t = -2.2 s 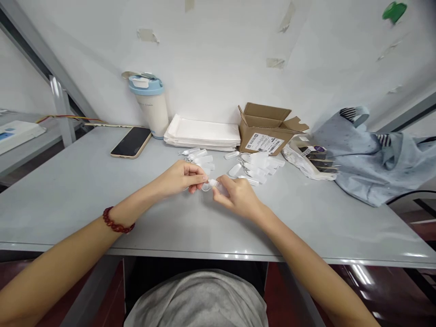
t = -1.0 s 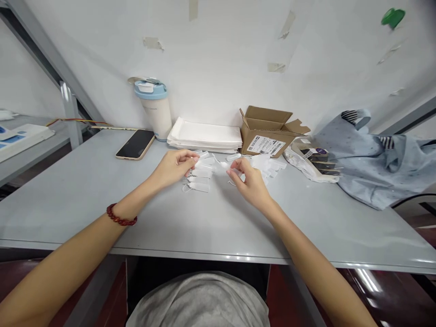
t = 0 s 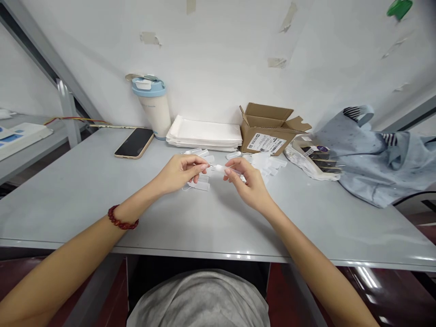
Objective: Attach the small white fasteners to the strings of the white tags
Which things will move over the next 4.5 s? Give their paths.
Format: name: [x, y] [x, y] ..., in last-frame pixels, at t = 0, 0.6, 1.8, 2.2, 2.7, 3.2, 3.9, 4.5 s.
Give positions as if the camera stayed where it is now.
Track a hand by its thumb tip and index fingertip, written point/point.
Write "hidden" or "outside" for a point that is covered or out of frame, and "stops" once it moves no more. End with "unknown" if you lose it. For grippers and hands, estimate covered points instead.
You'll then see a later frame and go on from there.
white tag with string loop: [222, 169] [221, 170] [222, 172] [222, 173] [220, 178] [220, 177] stops
left hand: [208, 167]/[208, 171] [209, 168]/[209, 172] [210, 173]/[212, 175] [212, 172]/[210, 179] [211, 178]/[210, 185] [211, 177]/[210, 184] [211, 175]/[208, 182] [210, 173]/[206, 180]
right hand: [225, 170]/[226, 169] [225, 171]/[225, 171] [225, 171]/[224, 173] [226, 170]/[225, 175] [224, 172]/[224, 179] [223, 171]/[224, 178] [226, 168]/[226, 174] [227, 167]/[228, 173]

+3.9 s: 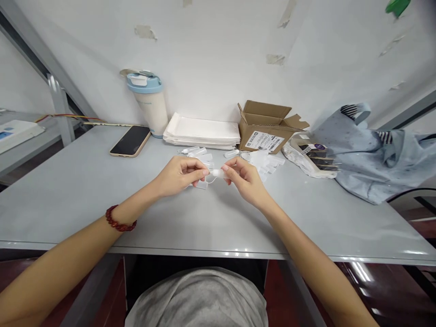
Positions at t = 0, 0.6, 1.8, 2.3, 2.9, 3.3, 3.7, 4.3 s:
white tag with string loop: [219, 173] [220, 172] [227, 168] [202, 165] [201, 164] hidden hidden hidden
white tag with string loop: hidden hidden hidden hidden [242, 175] [227, 171] [228, 171] [223, 174]
left hand: [208, 172]/[205, 180] [207, 171]/[204, 178] [203, 164]/[203, 171] [198, 159]/[194, 167] [188, 156]/[184, 165] [203, 166]/[202, 171] [205, 172]/[207, 173] [208, 174]/[208, 178]
right hand: [223, 166]/[224, 172] [224, 165]/[226, 171] [232, 160]/[234, 168] [231, 170]/[232, 165] [248, 180]/[243, 177] [231, 177]/[226, 172] [231, 176]/[225, 170] [227, 179]/[220, 173]

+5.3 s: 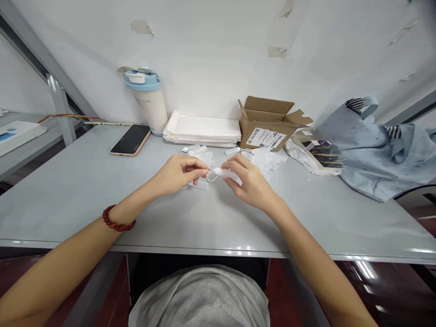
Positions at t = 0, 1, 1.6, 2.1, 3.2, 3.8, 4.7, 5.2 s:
left hand: [209, 172]/[209, 175] [208, 173]/[209, 175] [208, 176]/[209, 179] [208, 177]/[208, 180] [211, 178]/[210, 182] [210, 173]/[206, 183] stops
right hand: [229, 177]/[221, 171] [229, 177]/[220, 172] [229, 176]/[214, 174] [226, 177]/[212, 172] [222, 178]/[212, 173] stops

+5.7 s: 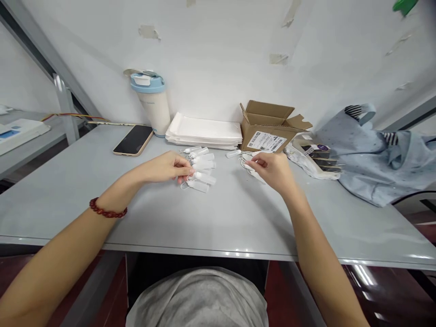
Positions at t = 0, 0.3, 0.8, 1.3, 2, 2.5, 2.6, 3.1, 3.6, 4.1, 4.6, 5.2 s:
white tag with string loop: [257, 174] [257, 175] [241, 177] [235, 188] [232, 196] [232, 196] [232, 197] [227, 190] [227, 187] stops
left hand: [195, 174]/[187, 182] [192, 170]/[181, 179] [198, 161]/[191, 171] [214, 182]/[212, 187] [215, 182]/[213, 189] [215, 184]/[213, 190] [214, 184]/[213, 190] [213, 184]/[210, 191] [212, 185]/[210, 192] [212, 187]/[211, 194] [213, 186]/[210, 199] [216, 184]/[213, 196]
right hand: [247, 163]/[251, 168] [257, 181]/[261, 177] [243, 182]/[246, 186] [233, 188]/[235, 192] [229, 193]/[236, 198] [228, 194]/[237, 199] [228, 194]/[237, 199] [227, 192]/[234, 198] [227, 189]/[230, 196] stops

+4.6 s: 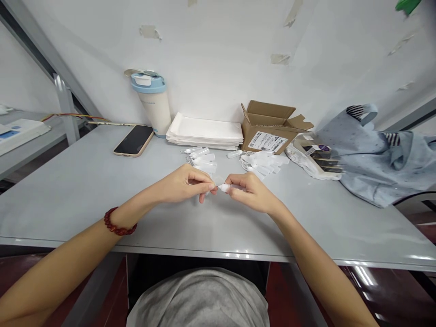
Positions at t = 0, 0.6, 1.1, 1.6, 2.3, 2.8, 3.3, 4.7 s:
white tag with string loop: [227, 188] [226, 187] [224, 189] [227, 185] [224, 185] [224, 183] [204, 156] hidden
white tag with string loop: hidden hidden hidden hidden hidden hidden [252, 169] [232, 169]
left hand: [214, 186]/[211, 199] [217, 185]/[214, 196] [217, 189]/[213, 200] [218, 176]/[216, 191] [215, 182]/[211, 192] [213, 180]/[209, 190] [194, 151]/[194, 160] [210, 168]/[214, 169]
right hand: [228, 192]/[228, 197] [229, 192]/[229, 196] [225, 195]/[230, 198] [228, 189]/[228, 193] [225, 189]/[225, 195] [223, 187]/[222, 193] [250, 170]/[249, 165] [234, 171]/[227, 170]

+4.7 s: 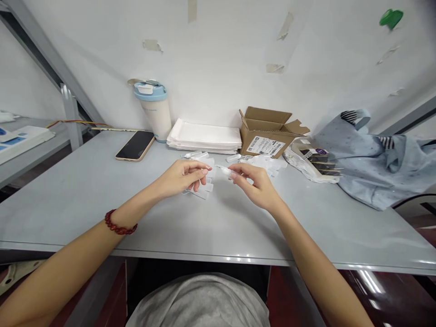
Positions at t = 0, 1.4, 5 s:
left hand: [209, 172]/[213, 173] [215, 179]/[210, 189] [215, 176]/[211, 186]

